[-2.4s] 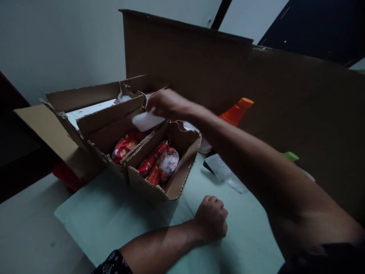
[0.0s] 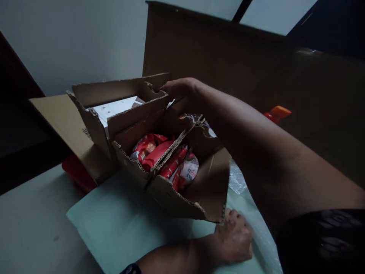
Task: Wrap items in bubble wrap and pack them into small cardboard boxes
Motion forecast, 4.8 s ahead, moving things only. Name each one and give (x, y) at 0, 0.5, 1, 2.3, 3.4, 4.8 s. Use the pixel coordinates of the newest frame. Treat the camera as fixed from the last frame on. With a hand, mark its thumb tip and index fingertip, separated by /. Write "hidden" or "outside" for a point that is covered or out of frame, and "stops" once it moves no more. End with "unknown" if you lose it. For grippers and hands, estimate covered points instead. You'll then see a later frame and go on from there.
long bubble wrap strip: (259, 232) (259, 232) (259, 232) (259, 232) (259, 232) outside
short bubble wrap strip: hidden hidden hidden (319, 255) (319, 255) outside
crumpled bubble wrap sheet: hidden hidden (187, 86) (303, 207) (327, 228) (318, 205)

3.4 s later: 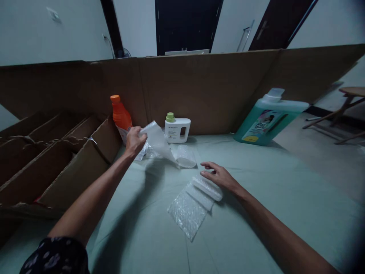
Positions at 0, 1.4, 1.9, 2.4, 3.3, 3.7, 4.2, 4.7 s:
cardboard box of red snack packets: (66, 179) (66, 179) (100, 190) (136, 201) (161, 166) stops
long bubble wrap strip: (187, 212) (190, 206) outside outside (190, 255) (161, 260) outside (146, 220)
short bubble wrap strip: (206, 189) (207, 196) (184, 244) (188, 253) (217, 236) (209, 243) (213, 245) (245, 212)
crumpled bubble wrap sheet: (157, 142) (147, 132) stops
left hand: (144, 134)/(143, 129) (45, 222)/(39, 224) unknown
right hand: (199, 171)/(198, 166) (200, 186)/(198, 175) (166, 215)/(157, 204) (176, 218)/(166, 192) (209, 211)/(205, 208) (225, 213)/(224, 210) (205, 254)/(197, 255) (264, 212)/(269, 219)

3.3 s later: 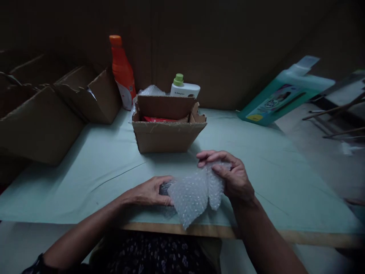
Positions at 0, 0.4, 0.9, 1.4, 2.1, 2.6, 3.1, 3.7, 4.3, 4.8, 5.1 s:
long bubble wrap strip: (184, 198) (158, 201) (154, 213) (146, 174) (148, 181) (157, 194) (186, 180) (184, 178) (183, 192) (181, 190) (183, 189)
short bubble wrap strip: (214, 183) (202, 191) (204, 193) (235, 175) (255, 155) (224, 139) stops
left hand: (175, 203)/(176, 188) (150, 189)/(150, 189) (160, 206)/(167, 194) (131, 159)/(132, 156) (130, 175)/(131, 168) (138, 195)/(144, 192) (167, 176)/(172, 176) (162, 198)/(173, 193) (168, 209)/(179, 209) (169, 214)/(179, 213) (170, 205)/(179, 202)
right hand: (212, 163)/(207, 163) (221, 171)/(220, 169) (197, 198)/(189, 198) (254, 175)/(256, 181) (273, 146)/(274, 146) (195, 159)/(191, 152) (208, 189)/(204, 179) (186, 205)/(182, 203) (197, 205)/(194, 193) (192, 188)/(192, 186) (191, 216)/(191, 198)

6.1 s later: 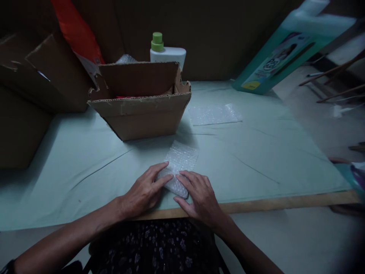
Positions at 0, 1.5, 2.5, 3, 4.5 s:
cardboard box of red snack packets: (143, 104) (143, 104) (147, 103) (137, 93) (310, 169)
long bubble wrap strip: (179, 169) (170, 177) (153, 132) (144, 110) (288, 171)
left hand: (158, 185)/(173, 176) (167, 178)/(167, 171) (113, 129)/(120, 123) (112, 120)/(111, 104) (234, 185)/(235, 150)
right hand: (178, 194)/(176, 177) (181, 176)/(177, 176) unknown

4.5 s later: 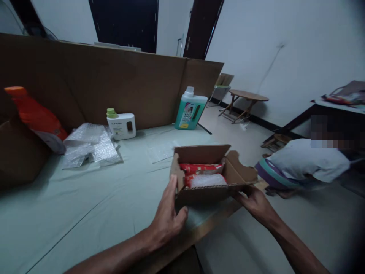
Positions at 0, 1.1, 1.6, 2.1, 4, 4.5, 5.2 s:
cardboard box of red snack packets: (206, 177) (216, 130) (208, 128) stops
cardboard box of white and purple packs: (20, 156) (20, 156) (20, 156) (20, 156) (137, 176) (134, 174) (127, 169)
short bubble wrap strip: (161, 151) (161, 151) (161, 151) (161, 151) (161, 151) (170, 140) (133, 208)
left hand: (182, 206)/(175, 176) (201, 169)/(203, 165) (205, 181)/(202, 175) (125, 208)/(131, 200) unknown
right hand: (227, 189)/(227, 186) (215, 147)/(230, 137) unknown

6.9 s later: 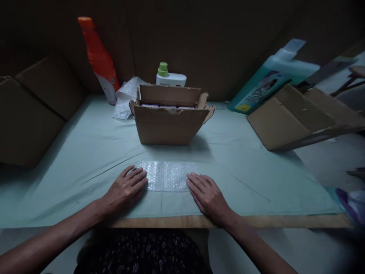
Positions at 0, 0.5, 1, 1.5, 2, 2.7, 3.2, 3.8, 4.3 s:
short bubble wrap strip: (168, 177) (168, 177) (164, 180) (164, 170) (163, 166) (165, 170) (167, 165) (191, 72) (172, 104)
left hand: (141, 188)/(149, 183) (139, 187)/(146, 183) (137, 170)/(138, 173) (136, 162)/(138, 152) unknown
right hand: (195, 190)/(184, 183) (195, 190)/(188, 186) (191, 186)/(191, 162) (195, 166)/(196, 153) (128, 238)/(129, 179) (184, 180)/(182, 166) (189, 164)/(189, 158) (224, 112)/(221, 94) (191, 109)/(203, 108)

